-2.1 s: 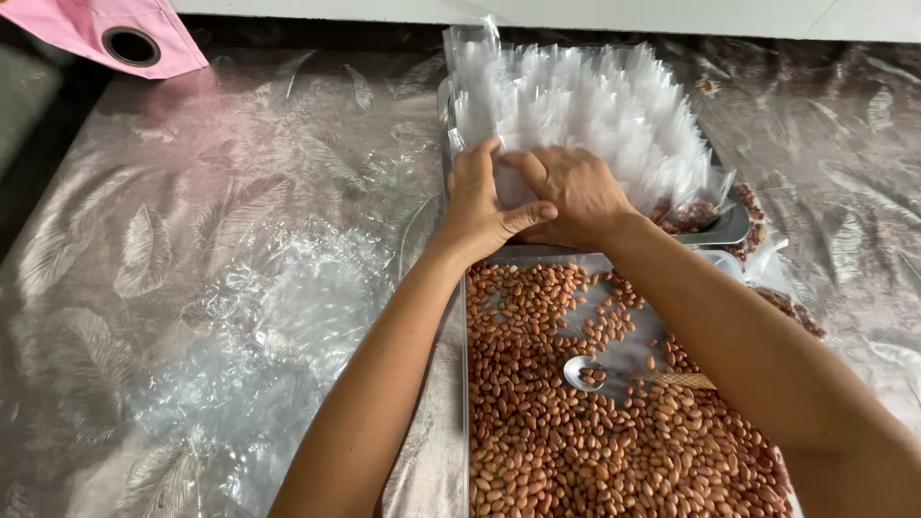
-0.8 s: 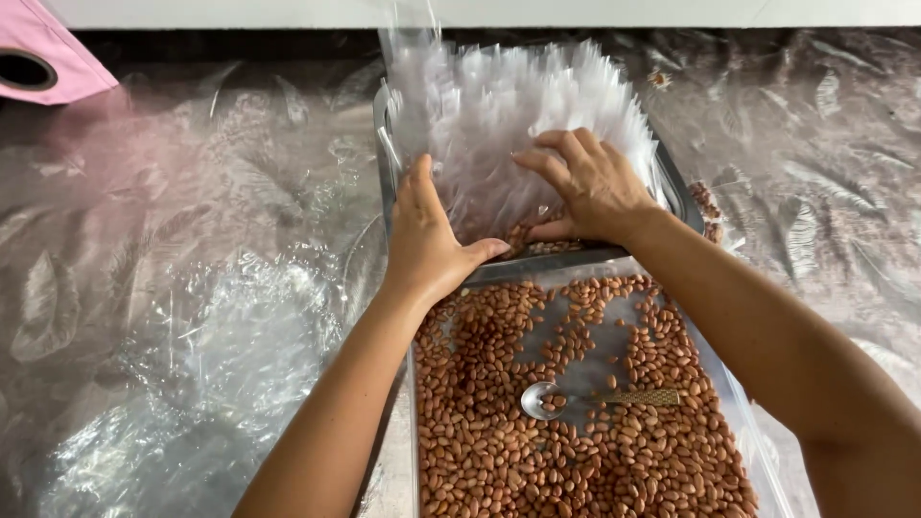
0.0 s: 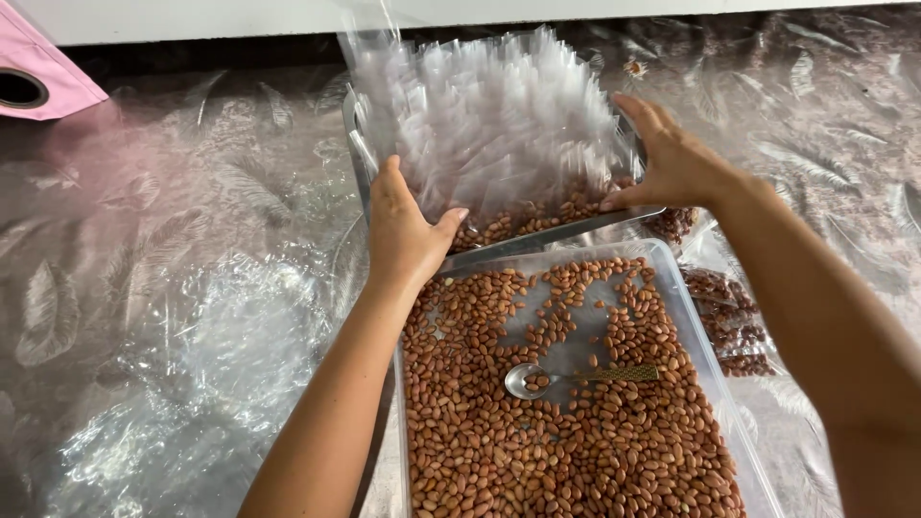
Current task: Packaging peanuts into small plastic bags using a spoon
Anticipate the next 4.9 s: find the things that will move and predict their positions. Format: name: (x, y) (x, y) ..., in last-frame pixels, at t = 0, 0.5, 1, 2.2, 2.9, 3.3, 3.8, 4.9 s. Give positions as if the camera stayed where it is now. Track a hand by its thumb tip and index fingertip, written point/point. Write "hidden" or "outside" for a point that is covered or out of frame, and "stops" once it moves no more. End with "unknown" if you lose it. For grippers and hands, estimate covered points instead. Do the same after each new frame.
metal spoon with gold handle: (578, 377) (578, 377) (578, 377) (604, 348) (583, 391) (586, 393) (587, 397) (639, 297)
dark metal tray of filled bags: (504, 167) (508, 180) (527, 181) stops
small clear plastic bag: hidden hidden hidden (495, 421) (476, 386) (490, 389) (473, 354) (529, 380)
left hand: (459, 211)/(392, 157) (459, 214)/(397, 160) (390, 186)/(330, 134) (476, 410)/(473, 371) (443, 397)/(479, 392) (470, 406)/(476, 412) (427, 394)/(469, 352) (504, 411)/(509, 370)
right hand: (609, 206)/(615, 92) (596, 223)/(656, 143) (644, 221)/(694, 133) (646, 330)/(628, 309) (635, 329)/(608, 359) (641, 330)/(610, 357) (638, 334)/(612, 365) (741, 236)/(707, 261)

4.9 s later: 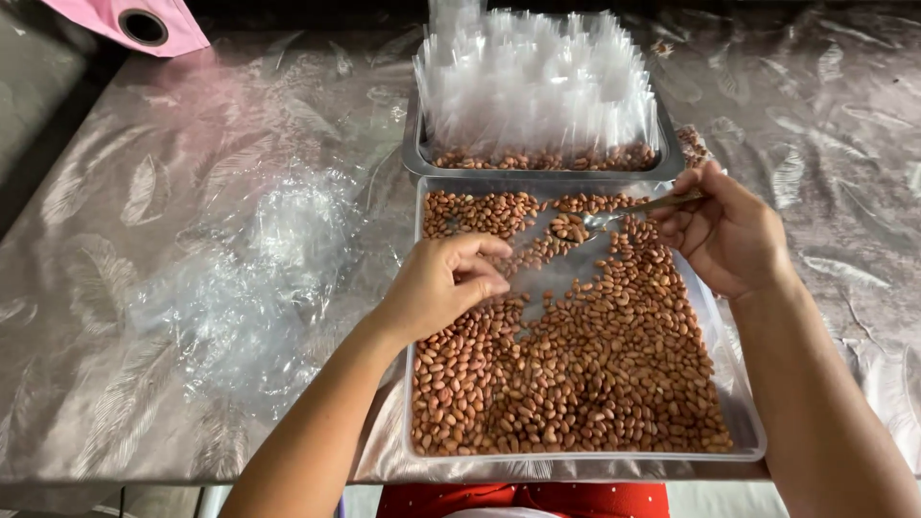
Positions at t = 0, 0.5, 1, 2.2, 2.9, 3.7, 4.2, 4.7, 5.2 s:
metal spoon with gold handle: (626, 213) (627, 240) (627, 240) (629, 193) (598, 219) (594, 231) (592, 237) (580, 250) (564, 282)
small clear plastic bag: (525, 262) (524, 277) (524, 273) (494, 236) (460, 122) (443, 127) hidden hidden hidden
small clear plastic bag: hidden hidden hidden hidden hidden hidden hidden (447, 213) (496, 241)
left hand: (502, 283)/(509, 251) (504, 291)/(516, 260) (504, 288)/(513, 257) (484, 261)/(493, 235) (445, 129)/(457, 127) (449, 138)/(428, 101) (319, 209)/(312, 216) (455, 228)/(451, 184) (487, 248)/(502, 243)
right hand: (716, 166)/(686, 184) (724, 172)/(687, 198) (731, 171)/(692, 195) (721, 167)/(693, 178) (696, 179)/(664, 190) (667, 189)/(642, 199) (660, 192)/(635, 205) (640, 207)/(615, 219) (613, 248)/(581, 261)

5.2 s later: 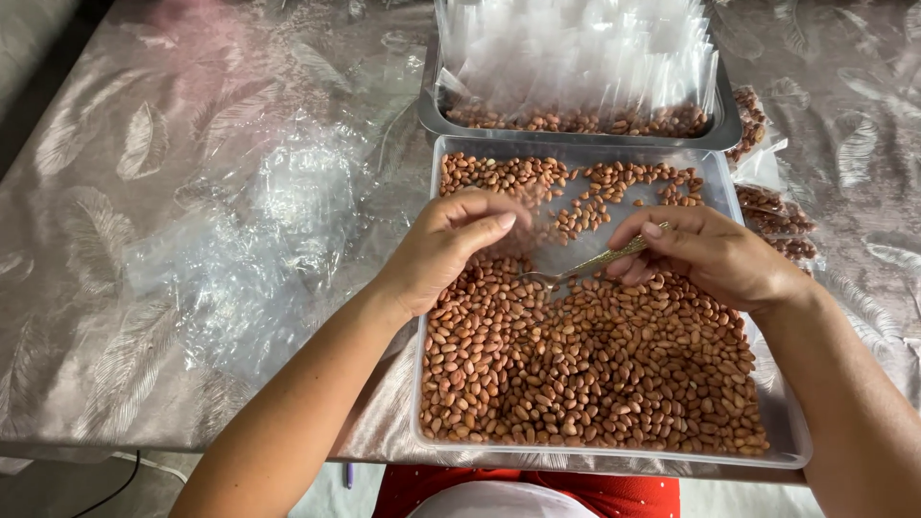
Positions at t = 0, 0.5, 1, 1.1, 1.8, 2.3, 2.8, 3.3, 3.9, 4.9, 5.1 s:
metal spoon with gold handle: (590, 265) (606, 242) (626, 222) (625, 221) (630, 217) (633, 214) (663, 217) (645, 231) (621, 226) (641, 206) (639, 210)
small clear plastic bag: (521, 219) (490, 193) (511, 235) (505, 218) (510, 256) (511, 268) (536, 275) (538, 282) (522, 258) (502, 88) (505, 103)
left hand: (511, 226)/(527, 221) (484, 206)/(466, 119) (469, 268)/(515, 163) (459, 253)/(501, 158) (511, 237)/(507, 239) (512, 259)/(526, 264) (514, 291)/(526, 274) (515, 303)/(540, 272) (517, 300)/(533, 260) (495, 103)/(499, 100) (487, 117)/(500, 122)
right hand: (651, 230)/(613, 243) (698, 174)/(657, 202) (731, 153)/(682, 185) (731, 152)/(687, 182) (746, 152)/(710, 170) (746, 150)/(703, 177) (818, 145)/(754, 180) (784, 167)/(723, 198) (726, 245)/(700, 228) (736, 170)/(701, 179) (732, 171)/(696, 181)

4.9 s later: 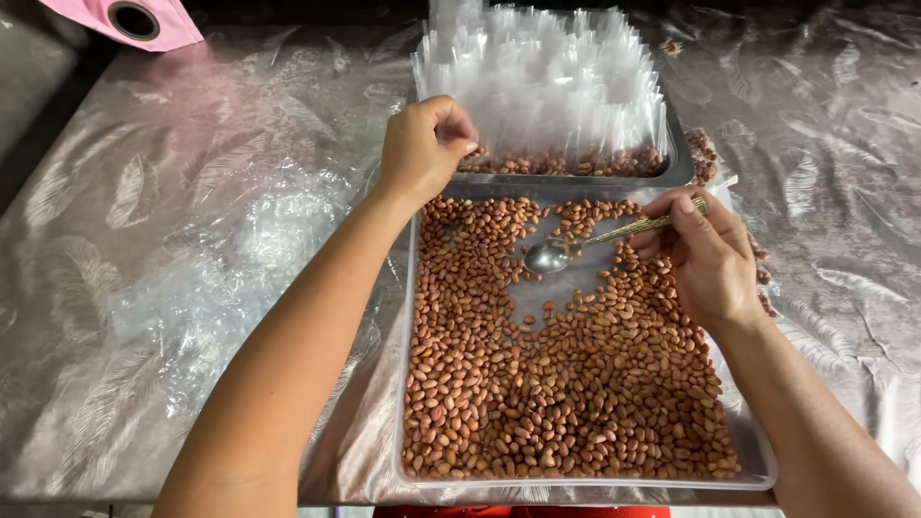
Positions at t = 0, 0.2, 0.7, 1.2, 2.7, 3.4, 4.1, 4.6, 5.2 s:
metal spoon with gold handle: (604, 236) (602, 240) (595, 243) (594, 244) (585, 292) (618, 247) (585, 248) (635, 205) (601, 233)
small clear plastic bag: hidden hidden hidden hidden (507, 278) (509, 282) (501, 298) (491, 271) (488, 214)
left hand: (466, 145)/(469, 143) (462, 158)/(474, 162) (452, 168)/(460, 126) (292, 246)/(269, 210) (491, 278)/(492, 270) (489, 288)/(492, 272) (501, 318)/(511, 278) (493, 289)/(496, 277) (466, 212)/(476, 220)
right hand: (685, 202)/(655, 210) (682, 202)/(651, 212) (679, 200)/(647, 209) (671, 204)/(642, 213) (653, 211)/(623, 244) (726, 184)/(687, 203) (693, 217)/(652, 227) (749, 185)/(714, 195) (690, 200)/(654, 209)

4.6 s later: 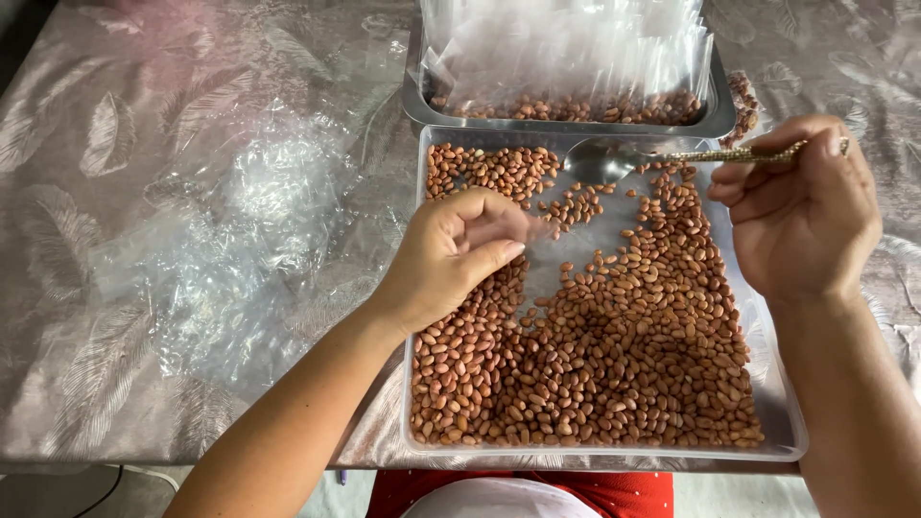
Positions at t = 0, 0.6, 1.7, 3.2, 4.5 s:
metal spoon with gold handle: (684, 157) (637, 189) (627, 202) (640, 217) (697, 216)
small clear plastic bag: (518, 230) (512, 165) (538, 83) hidden hidden
small clear plastic bag: hidden hidden hidden (495, 212) (564, 274)
left hand: (519, 250)/(525, 237) (487, 162)/(498, 172) (519, 112)/(519, 78) (475, 238)/(451, 132) (544, 280)/(544, 237)
right hand: (827, 134)/(782, 145) (745, 152)/(701, 162) (715, 163)/(670, 178) (753, 156)/(684, 183) (841, 122)/(773, 172)

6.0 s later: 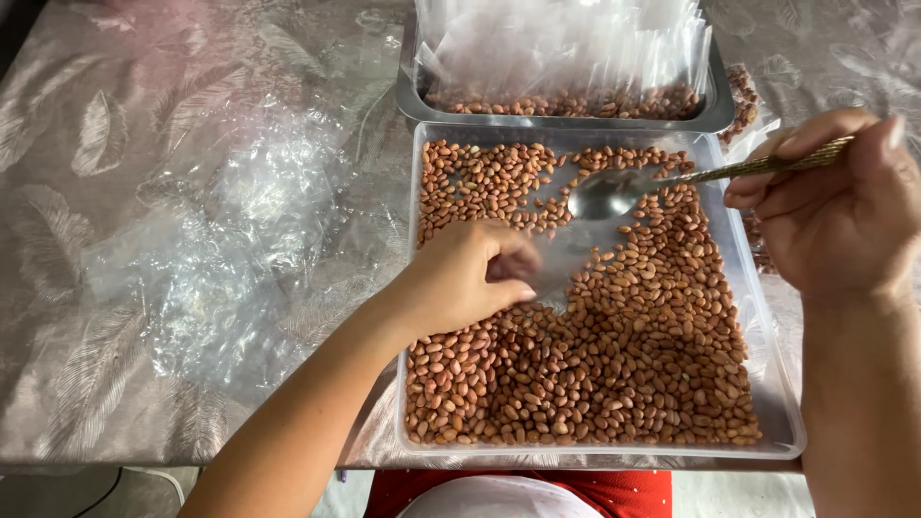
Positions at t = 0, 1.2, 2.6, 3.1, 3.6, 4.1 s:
metal spoon with gold handle: (694, 177) (701, 161) (664, 206) (648, 233) (628, 264) (628, 256)
small clear plastic bag: (547, 268) (591, 87) hidden hidden hidden hidden
small clear plastic bag: hidden hidden (282, 158) (504, 221) (536, 248) (529, 184)
left hand: (522, 295)/(534, 283) (593, 77)/(566, 111) (246, 117)/(261, 111) (493, 217)/(501, 153) (512, 249)/(537, 219) (518, 220)/(530, 180)
right hand: (897, 126)/(807, 149) (864, 118)/(792, 129) (777, 127)/(717, 162) (734, 148)/(683, 194) (678, 197)/(642, 236) (688, 183)/(654, 219)

